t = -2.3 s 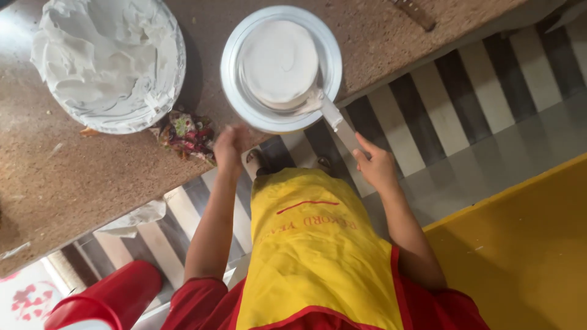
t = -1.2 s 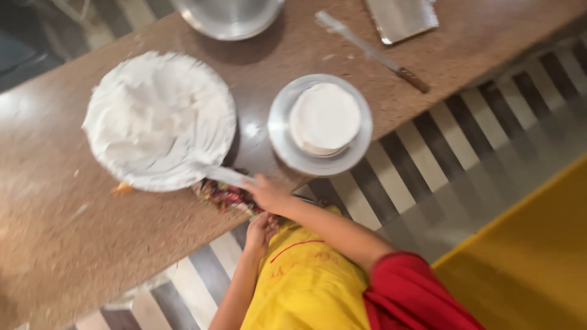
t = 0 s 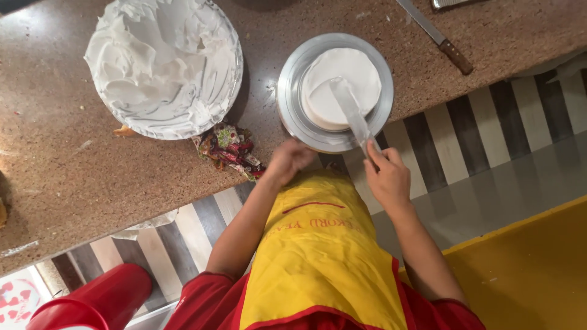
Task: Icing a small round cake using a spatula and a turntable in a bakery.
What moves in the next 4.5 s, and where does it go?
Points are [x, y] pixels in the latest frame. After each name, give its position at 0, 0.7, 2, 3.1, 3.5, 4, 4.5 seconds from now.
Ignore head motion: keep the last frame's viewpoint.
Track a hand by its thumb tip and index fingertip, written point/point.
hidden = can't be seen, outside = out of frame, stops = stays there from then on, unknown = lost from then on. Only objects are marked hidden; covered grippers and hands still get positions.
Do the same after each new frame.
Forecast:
black-handled icing spatula: [362, 133] [360, 146] [363, 141] [342, 155] [306, 155] [253, 143] [352, 138]
metal cake turntable: [335, 93] [331, 99] [333, 90] [333, 95] [320, 88] [313, 78] [319, 81]
small round white iced cake: [340, 87] [337, 93] [336, 84] [334, 90] [328, 80] [319, 71] [320, 72]
left hand: [299, 144]/[305, 138] [298, 147]/[302, 137] [296, 151]/[295, 150] [264, 118]/[278, 115] [273, 127]/[277, 120] [257, 159]/[264, 160] [271, 124]/[277, 126]
right hand: [361, 162]/[363, 142] [356, 165]/[359, 145] [367, 167]/[368, 153] [358, 177]/[350, 163] [322, 176]/[317, 160] [270, 160]/[263, 145] [358, 165]/[363, 147]

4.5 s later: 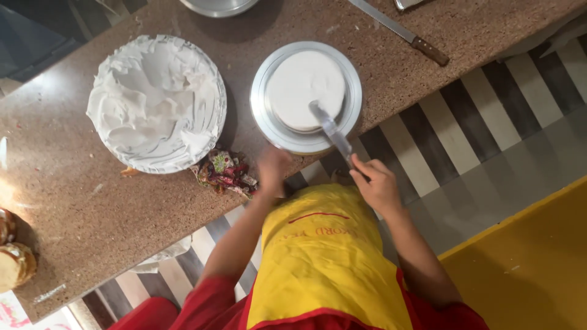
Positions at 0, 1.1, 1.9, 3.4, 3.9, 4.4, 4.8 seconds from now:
black-handled icing spatula: [343, 147] [340, 139] [238, 139] [402, 154] [389, 144] [389, 148] [420, 134]
metal cake turntable: [306, 98] [310, 100] [325, 96] [316, 124] [323, 125] [323, 122] [317, 105]
small round white iced cake: [305, 90] [310, 93] [329, 88] [316, 124] [322, 130] [323, 127] [317, 108]
left hand: [269, 144]/[276, 145] [272, 149]/[277, 149] [282, 184]/[287, 175] [385, 177]/[376, 140] [378, 178]/[372, 142] [377, 177]/[374, 143] [317, 157]/[323, 149]
right hand: [353, 172]/[355, 154] [347, 160]/[348, 143] [252, 148]/[247, 140] [390, 156]/[388, 134] [379, 148]/[377, 128] [378, 150]/[376, 132] [404, 145]/[403, 122]

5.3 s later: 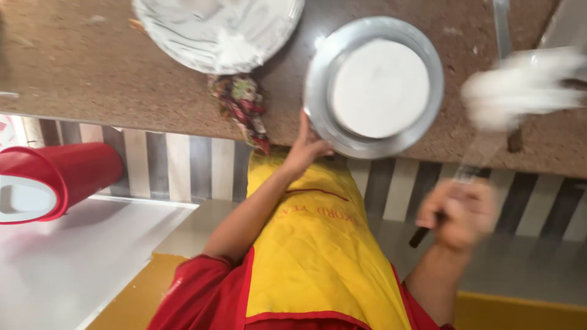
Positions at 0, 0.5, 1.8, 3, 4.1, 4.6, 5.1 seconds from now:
black-handled icing spatula: [472, 165] [286, 89] [478, 244] [455, 222] [300, 87] [496, 218] [486, 280]
metal cake turntable: [373, 88] [401, 77] [418, 112] [402, 109] [425, 77] [399, 88] [407, 110]
small round white iced cake: [380, 88] [414, 77] [417, 111] [400, 113] [438, 78] [404, 85] [405, 107]
left hand: [326, 140]/[302, 106] [272, 139]/[282, 131] [432, 236]/[460, 188] [405, 209]/[425, 174] [279, 132]/[287, 121] [343, 40]/[353, 43] [370, 247]/[377, 243]
right hand: [444, 197]/[453, 191] [289, 106]/[296, 107] [459, 224]/[484, 205] [441, 206]/[459, 186] [302, 102]/[308, 102] [474, 243]/[476, 238] [470, 274]/[492, 248]

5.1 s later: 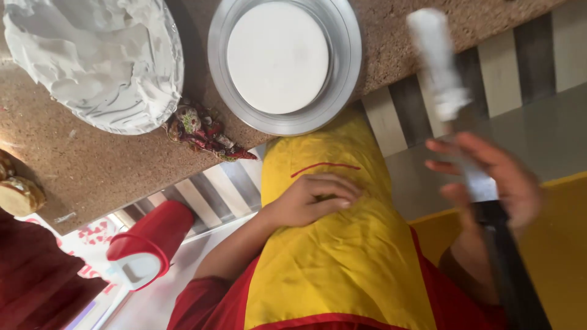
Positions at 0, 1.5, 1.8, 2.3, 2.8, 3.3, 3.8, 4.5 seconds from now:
black-handled icing spatula: [477, 179] [370, 164] [372, 164] [371, 164] [465, 159] [232, 102] [251, 123] [387, 93]
metal cake turntable: [284, 58] [298, 52] [300, 50] [302, 42] [270, 57] [243, 26] [243, 26] [283, 11]
small round white iced cake: [277, 58] [294, 60] [296, 58] [298, 48] [266, 59] [230, 28] [230, 28] [277, 3]
left hand: [344, 202]/[351, 194] [353, 178]/[358, 117] [352, 179]/[359, 117] [350, 178]/[358, 120] [203, 85]/[191, 73] [211, 102]/[206, 86] [191, 93]/[196, 81] [296, 135]/[301, 133]
right hand: [458, 180]/[470, 139] [354, 156]/[359, 125] [355, 156]/[360, 125] [354, 157]/[360, 127] [507, 142]/[526, 100] [249, 115]/[259, 115] [264, 139]/[269, 124] [393, 110]/[400, 79]

